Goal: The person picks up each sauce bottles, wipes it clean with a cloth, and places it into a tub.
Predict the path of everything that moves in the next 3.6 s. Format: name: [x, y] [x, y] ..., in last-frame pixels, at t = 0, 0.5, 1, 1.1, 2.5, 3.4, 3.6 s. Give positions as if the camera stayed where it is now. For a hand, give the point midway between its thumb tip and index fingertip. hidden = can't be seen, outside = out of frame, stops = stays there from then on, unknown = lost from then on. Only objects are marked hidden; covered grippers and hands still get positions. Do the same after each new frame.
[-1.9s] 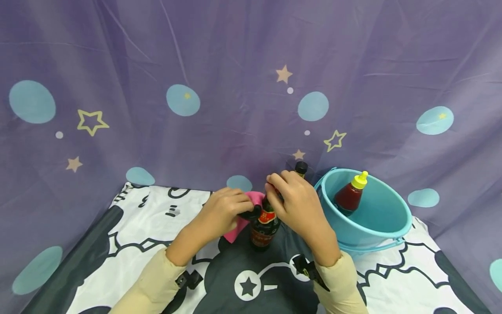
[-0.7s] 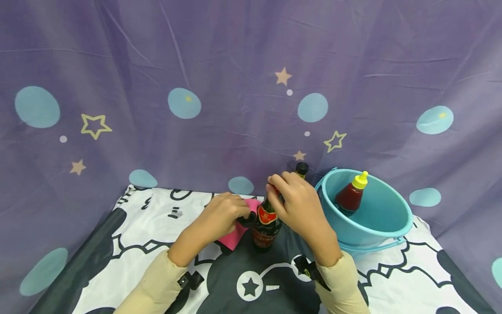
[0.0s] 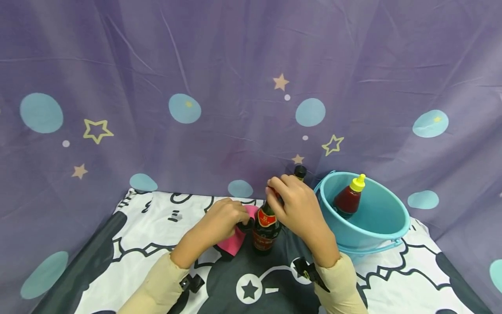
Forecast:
pink cloth with black trim: [237, 235] [236, 238] [237, 240] [237, 240] [232, 227] [235, 212] hidden
green sauce bottle with red cap: [267, 225] [267, 223] [267, 224] [266, 225] [268, 223] [278, 200] hidden
left hand: [231, 221] [234, 222] [235, 224] [234, 224] [227, 209] [222, 193] unknown
right hand: [263, 190] [263, 190] [263, 190] [263, 189] [261, 192] [275, 169] unknown

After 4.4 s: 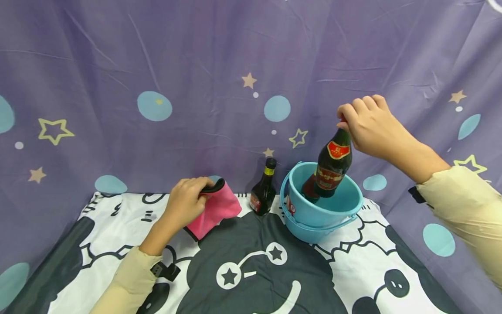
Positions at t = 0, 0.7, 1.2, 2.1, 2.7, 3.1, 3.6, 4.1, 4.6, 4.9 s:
pink cloth with black trim: [215, 208] [216, 207] [215, 207] [216, 206] [210, 201] [208, 200] [208, 199] [207, 199] [204, 195] [205, 195]
green sauce bottle with red cap: [335, 159] [333, 185] [332, 192] stops
left hand: [202, 190] [201, 190] [202, 191] [202, 188] [195, 184] [193, 183] [193, 182] [192, 181] [188, 179] [189, 178]
right hand: [335, 118] [333, 158] [332, 170] [329, 168] [287, 152] [261, 157] [258, 160] [259, 158] [261, 163] [254, 171]

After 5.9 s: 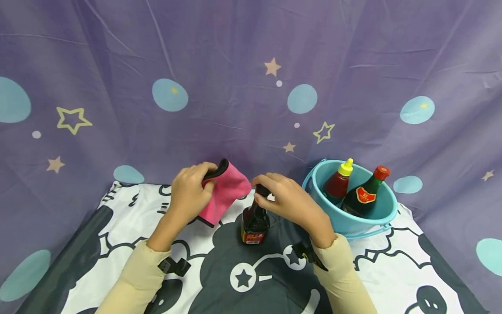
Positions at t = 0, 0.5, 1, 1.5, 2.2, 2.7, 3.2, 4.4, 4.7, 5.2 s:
pink cloth with black trim: [224, 191] [236, 195] [241, 202] [247, 198] [242, 218] [236, 221] [235, 223] [235, 209] [239, 201] [240, 210]
left hand: [208, 174] [220, 180] [233, 189] [243, 202] [237, 212] [233, 208] [227, 212] [225, 192] [227, 185] [239, 197]

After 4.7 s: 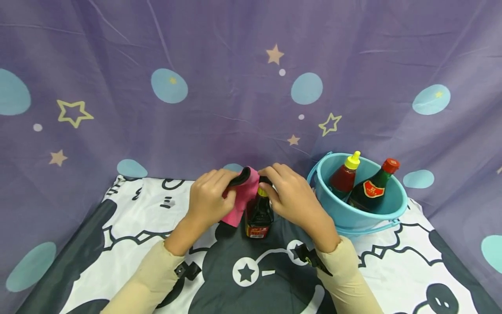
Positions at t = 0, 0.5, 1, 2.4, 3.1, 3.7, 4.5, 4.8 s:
pink cloth with black trim: [241, 195] [242, 205] [241, 210] [240, 218] [237, 219] [233, 217] [236, 195] [237, 195]
left hand: [228, 179] [241, 192] [239, 200] [229, 211] [226, 214] [224, 204] [224, 179] [224, 180]

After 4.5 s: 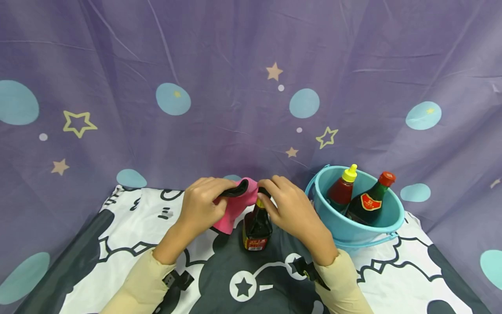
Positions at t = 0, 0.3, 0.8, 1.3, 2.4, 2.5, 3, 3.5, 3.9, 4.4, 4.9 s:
pink cloth with black trim: [235, 204] [236, 205] [237, 211] [239, 218] [237, 224] [237, 225] [234, 227] [234, 229] [235, 226] [234, 215] [240, 211]
left hand: [223, 188] [223, 189] [231, 195] [236, 202] [235, 212] [235, 212] [231, 214] [227, 220] [226, 222] [225, 197] [233, 195]

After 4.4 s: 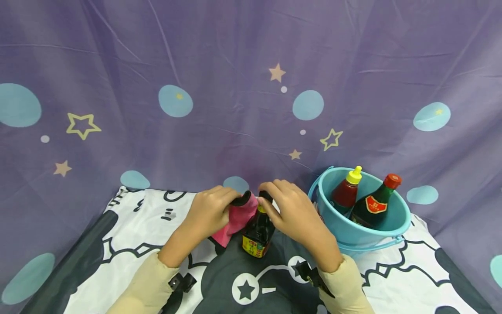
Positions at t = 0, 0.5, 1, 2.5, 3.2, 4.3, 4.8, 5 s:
pink cloth with black trim: [236, 217] [243, 214] [243, 219] [237, 230] stops
left hand: [227, 199] [236, 197] [238, 204] [232, 216] [231, 216] [229, 220] stops

